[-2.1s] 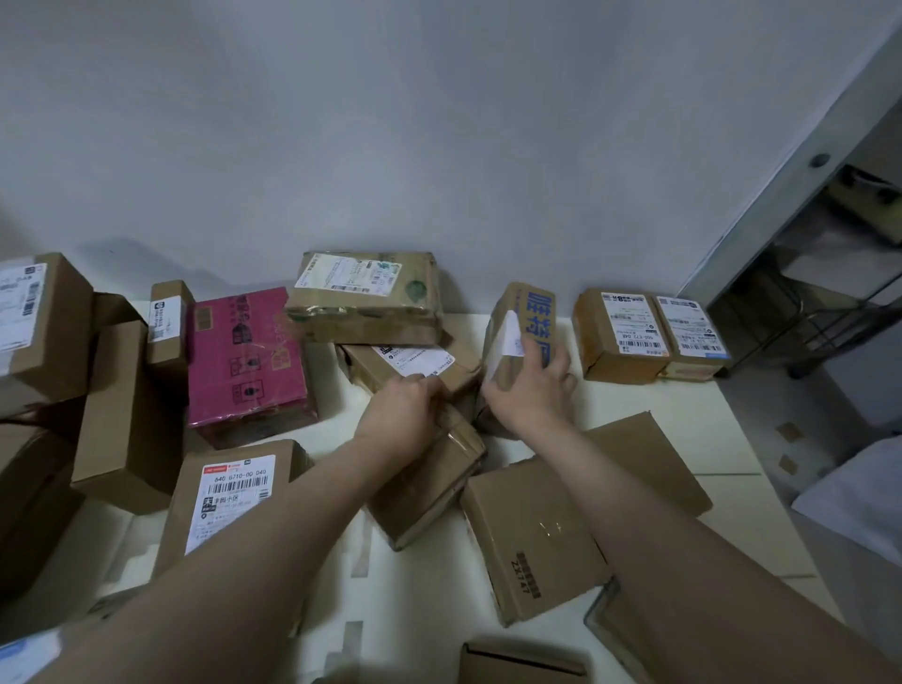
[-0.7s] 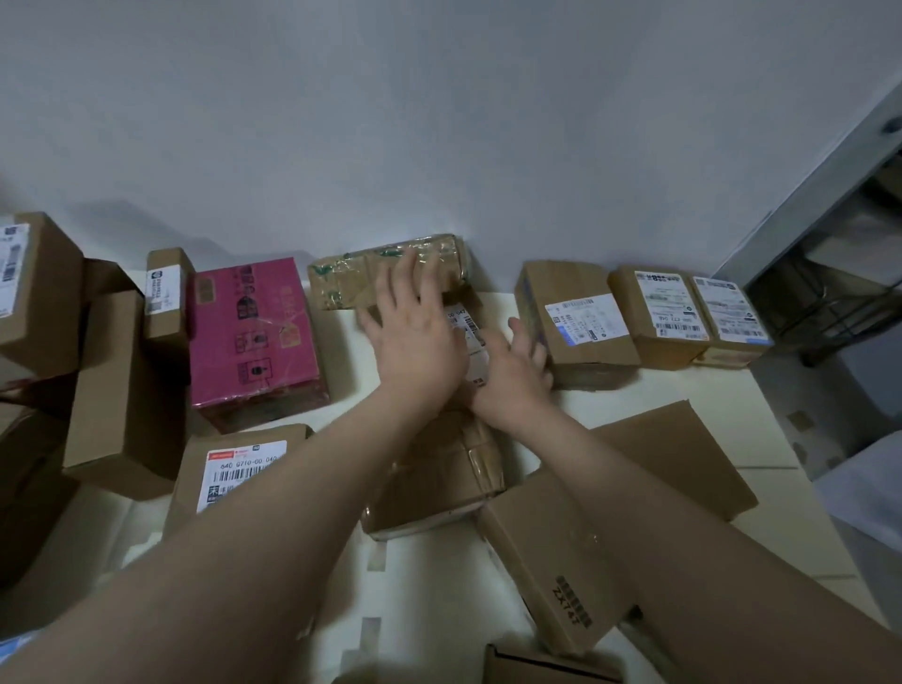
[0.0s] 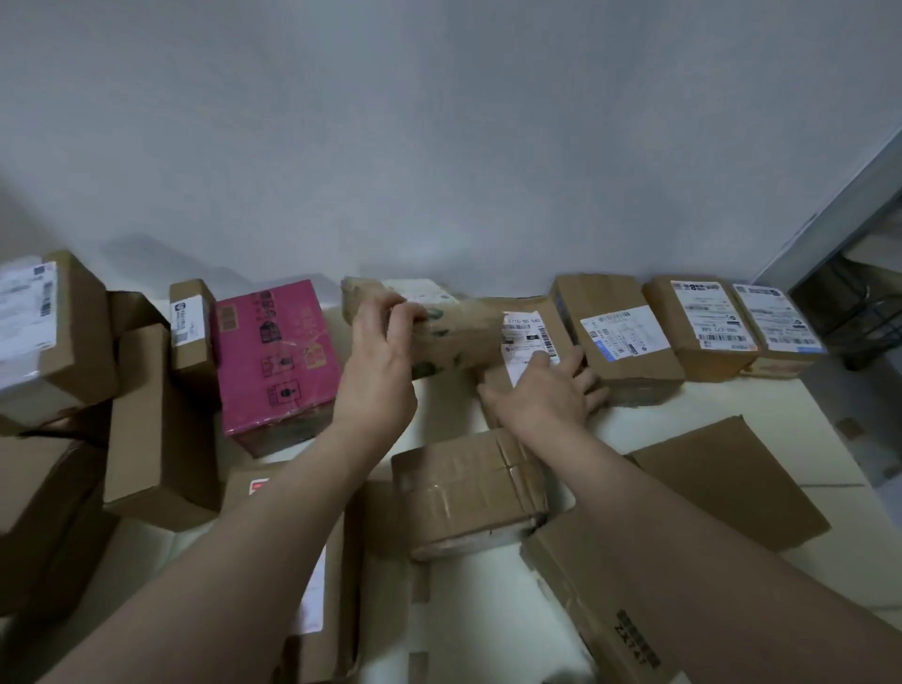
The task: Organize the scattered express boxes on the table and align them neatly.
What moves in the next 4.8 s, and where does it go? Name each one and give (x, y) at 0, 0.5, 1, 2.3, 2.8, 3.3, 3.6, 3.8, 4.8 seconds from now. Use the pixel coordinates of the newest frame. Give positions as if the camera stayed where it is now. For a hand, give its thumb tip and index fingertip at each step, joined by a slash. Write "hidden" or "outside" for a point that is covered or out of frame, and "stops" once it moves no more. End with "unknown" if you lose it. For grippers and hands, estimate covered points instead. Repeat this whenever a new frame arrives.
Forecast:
brown box with red-corner label: (526, 348) (524, 338) stops
taped box with green print: (423, 324) (422, 344) (427, 331) (425, 343) stops
brown box with long white label: (733, 482) (733, 482) (733, 482) (799, 429) (753, 447) (816, 431) stops
box stamped ZX747 with blue-striped label: (599, 599) (599, 599) (599, 599) (599, 599) (599, 599) (599, 599) (599, 599) (599, 599) (674, 580)
narrow box with taped-over label: (715, 656) (715, 656) (715, 656) (715, 656) (715, 656) (715, 656) (715, 656) (715, 656) (723, 569)
left hand: (393, 374)/(417, 311) (386, 384)/(408, 352) (470, 392)/(464, 348) (793, 424)/(732, 416) (818, 501)/(725, 455) (876, 486)/(814, 436) (819, 519)/(764, 452) (719, 550)/(659, 474) (757, 613)/(613, 535)
right hand: (480, 385)/(536, 360) (489, 375)/(533, 361) (517, 378)/(533, 354) outside (859, 479)/(889, 449) (893, 488)/outside (862, 520)/(859, 486) (813, 658)/(802, 540) (785, 669)/(832, 554)

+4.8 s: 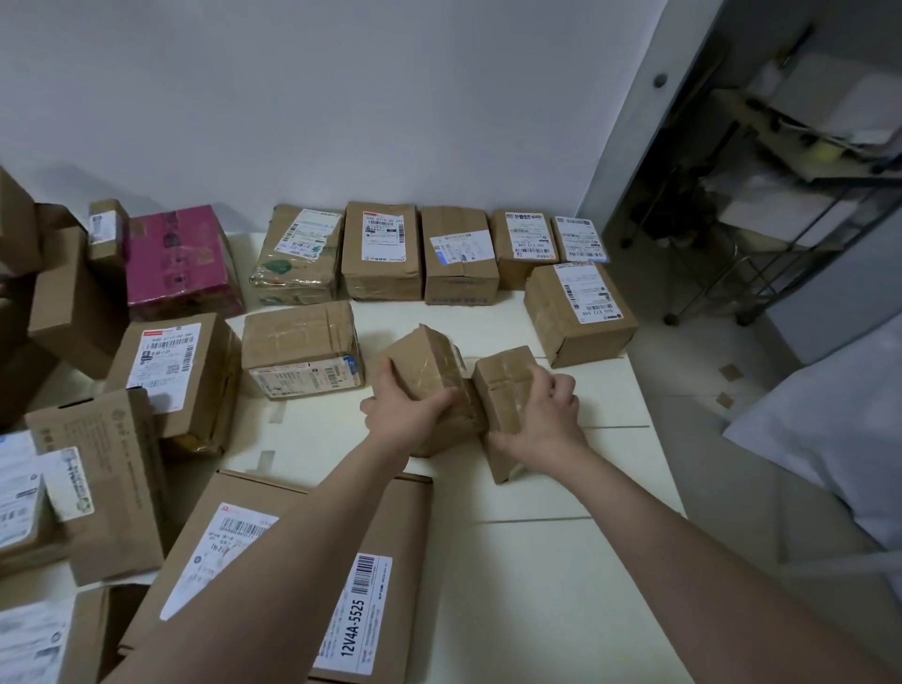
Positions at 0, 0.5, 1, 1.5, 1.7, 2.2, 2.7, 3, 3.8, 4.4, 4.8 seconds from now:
clear-taped box with blue-edged label: (302, 350) (302, 350) (302, 350) (302, 350) (302, 350) (302, 350) (302, 350) (302, 350) (354, 323) (382, 322) (382, 322)
box stamped ZX747 with blue-striped label: (430, 384) (417, 384) (429, 378) (414, 370) (411, 368) (453, 331) (462, 315) stops
narrow box with taped-over label: (507, 409) (506, 390) (502, 389) (503, 372) (499, 359) (518, 319) (525, 313) stops
flat box with QR-code label: (223, 553) (223, 553) (223, 553) (223, 553) (223, 553) (223, 553) (223, 553) (223, 553) (223, 553) (223, 553) (236, 573)
flat box labelled 12V4A-5525: (374, 581) (374, 581) (374, 581) (374, 581) (374, 581) (374, 581) (374, 581) (374, 581) (374, 581) (374, 581) (375, 617)
left hand: (456, 383)/(393, 357) (359, 353)/(375, 364) (426, 372)/(402, 363) (405, 361)/(373, 357) (405, 358)/(372, 358) (439, 336)/(410, 327) (461, 322)/(418, 304) (403, 322)/(374, 279) (338, 343)/(302, 274) (312, 418)/(309, 361) (256, 535)/(263, 429)
right hand: (484, 426)/(533, 365) (542, 398)/(528, 393) (447, 402)/(516, 360) (481, 393)/(523, 354) (513, 378)/(504, 361) (565, 338)/(565, 321) (537, 329)/(558, 320) (451, 343)/(431, 334) (361, 331)/(378, 343) (371, 423)/(406, 398) (381, 491)/(448, 457)

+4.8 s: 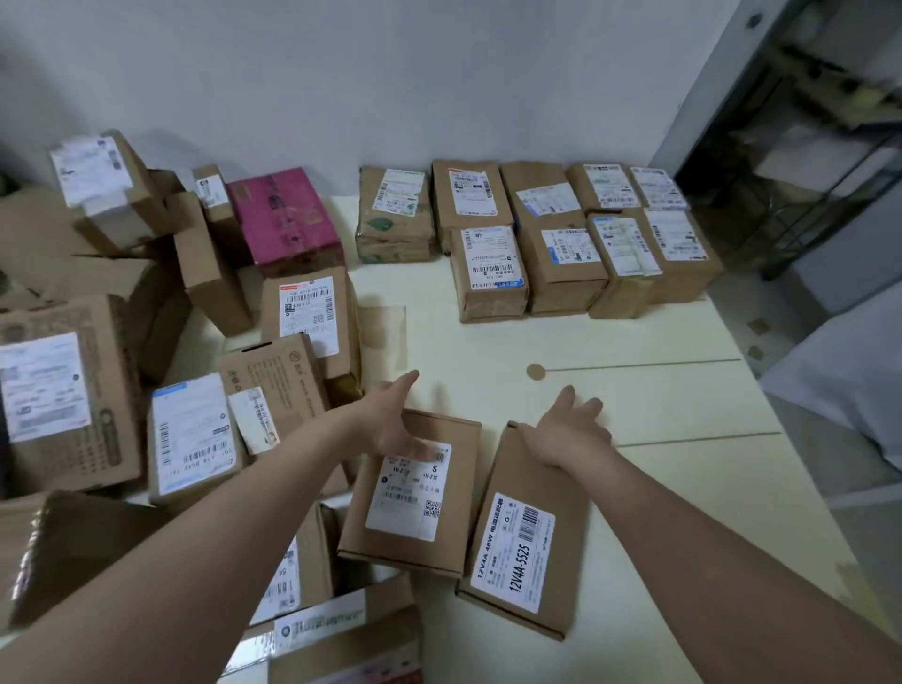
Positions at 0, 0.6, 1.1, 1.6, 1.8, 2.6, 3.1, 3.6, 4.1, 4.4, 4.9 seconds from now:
flat box with QR-code label: (413, 491) (535, 420) (628, 374) (632, 348) stops
flat box labelled 12V4A-5525: (527, 527) (612, 421) (696, 392) (699, 355) (705, 352) (709, 358) stops
bulky taped box with red-logo label: (313, 327) (313, 327) (313, 327) (313, 327) (313, 327) (310, 327) (344, 302) (480, 360) (535, 361) (546, 347) (541, 351)
thin printed box with wraparound label: (279, 402) (279, 402) (279, 402) (279, 402) (279, 402) (304, 439) (337, 467) (436, 528) (489, 510) (514, 472) (514, 472)
left hand: (438, 454)/(413, 368) (561, 445)/(487, 389) (629, 425)/(594, 350) (612, 392)/(602, 334) (630, 397)/(591, 335) (295, 340)/(230, 334) (355, 347)/(319, 325) (495, 409)/(464, 391) (552, 420)/(518, 392) (577, 357)/(506, 328) (519, 303)/(492, 268)
right hand: (520, 420)/(573, 389) (603, 425)/(627, 392) (690, 411)/(715, 389) (707, 387)/(733, 366) (714, 377)/(723, 359) (344, 341)/(353, 349) (389, 337)/(388, 326) (539, 394)/(537, 382) (591, 396)/(591, 387) (606, 400)/(604, 385) (599, 345)/(583, 335)

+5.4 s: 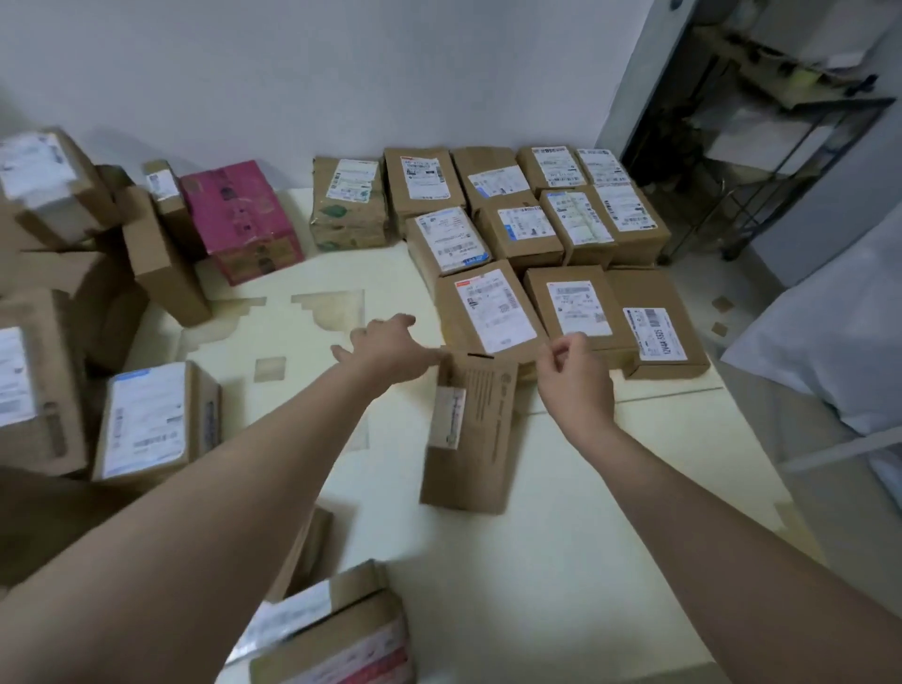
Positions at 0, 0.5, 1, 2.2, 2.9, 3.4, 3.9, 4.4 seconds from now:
thin printed box with wraparound label: (471, 432) (477, 414) (500, 487) (700, 447) stops
small squat box with white label: (303, 550) (303, 550) (303, 550) (222, 529) (324, 404) stops
long thin box with edge label: (307, 609) (307, 609) (307, 609) (307, 609) (431, 483) (576, 470) (627, 458) (631, 454)
box with red-and-white tape: (335, 649) (335, 649) hidden (334, 666) (428, 551) (475, 525) (517, 487) (503, 460)
left hand: (443, 349)/(407, 317) (385, 379)/(430, 401) (482, 500)/(475, 497) (343, 502)/(340, 471) (374, 512)/(317, 465) (508, 547)/(423, 455) (544, 501)/(463, 445) (494, 451)/(449, 432)
right hand: (543, 346)/(551, 351) (586, 402)/(520, 410) (535, 505)/(543, 482) outside/(365, 513) (468, 563)/(487, 502) (641, 527)/(646, 513) (675, 538)/(690, 519) (570, 469)/(551, 483)

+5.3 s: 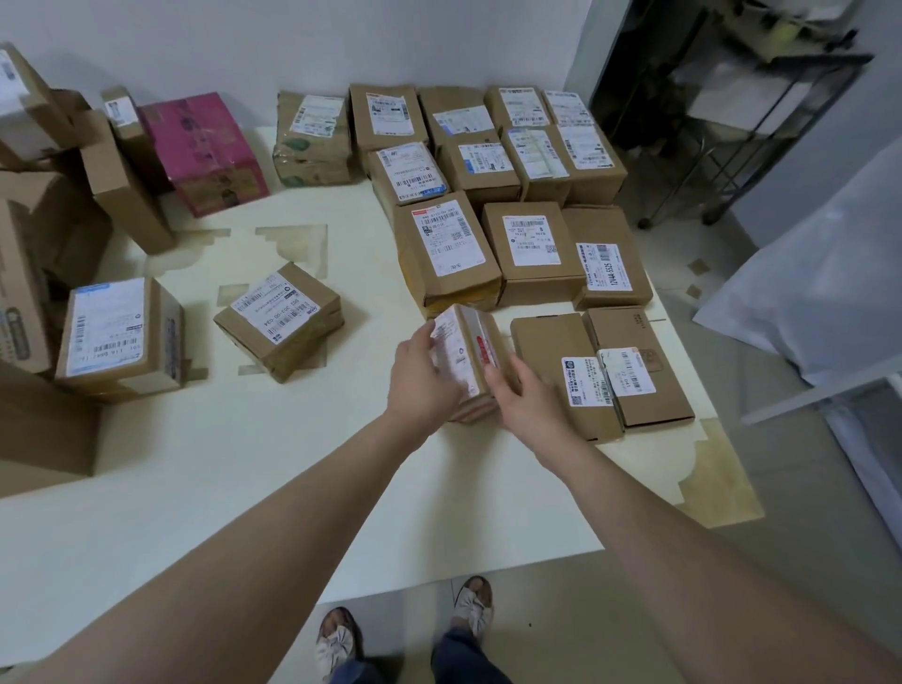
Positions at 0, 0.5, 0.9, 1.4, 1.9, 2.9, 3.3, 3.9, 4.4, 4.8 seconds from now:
small squat box with white label: (279, 319) (279, 319) (291, 305) (346, 233) (348, 221) stops
box with red-and-white tape: (469, 360) (486, 344) (463, 342) stops
pink box with brown side: (203, 151) (203, 151) (203, 151) (203, 151) (203, 151) (189, 135) (240, 110) stops
flat box labelled 12V4A-5525: (123, 183) (123, 183) (123, 183) (123, 183) (123, 183) (123, 183) (123, 183) (119, 175) (241, 220) (263, 250)
left hand: (471, 380)/(429, 321) (476, 352)/(416, 310) (287, 308)/(219, 264) (327, 250)/(330, 239) (231, 168)/(180, 150) (212, 121)/(154, 128) (221, 115)/(210, 105) (132, 211)/(94, 204) (241, 255)/(205, 211) (235, 284)/(247, 259)
right hand: (481, 357)/(497, 353) (515, 331)/(520, 319) (357, 329)/(354, 314) (341, 252)/(360, 233) (288, 197)/(287, 182) (230, 127)/(228, 125) (235, 126)/(251, 122) (222, 187)/(215, 187) (244, 225)/(242, 225) (323, 238)/(345, 223)

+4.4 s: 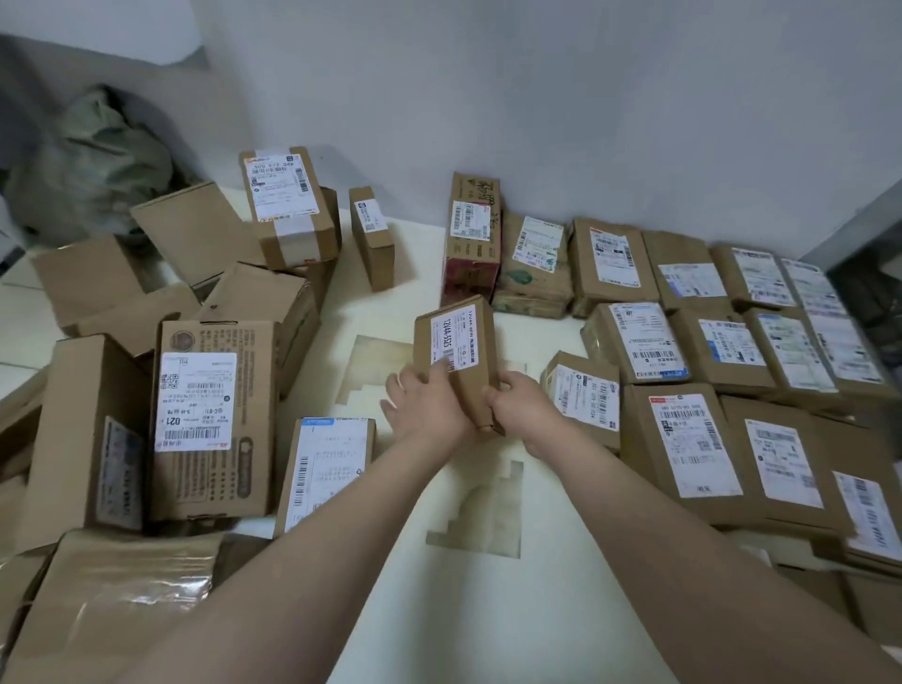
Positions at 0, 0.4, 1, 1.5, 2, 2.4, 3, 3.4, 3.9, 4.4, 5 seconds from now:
small squat box with white label: (581, 399) (578, 398) (571, 343) (572, 352) stops
flat box labelled 12V4A-5525: (457, 355) (465, 387) (498, 355) stops
small box with large blue-topped label: (324, 474) (324, 474) (324, 474) (318, 485) (522, 501) (590, 470) (587, 441) stops
large box with glossy tape: (124, 599) (124, 599) (124, 599) (124, 599) (124, 599) (124, 599) (124, 599) (124, 599) (299, 569) (477, 656) (561, 646)
left hand: (469, 417)/(438, 354) (448, 439)/(458, 405) (476, 400)/(486, 380) (385, 447)/(336, 416) (523, 507)/(487, 461) (579, 506)/(558, 458) (528, 475)/(519, 422) (264, 494)/(208, 440) (141, 591)/(157, 530) (366, 604)/(382, 588) (510, 610)/(489, 540)
right hand: (482, 386)/(473, 378) (556, 414)/(575, 395) (567, 382)/(582, 352) (445, 479)/(438, 459) (522, 561)/(538, 479) (601, 536)/(596, 482) (586, 512)/(568, 478) (426, 567)/(421, 520) (359, 573)/(366, 560) outside outside

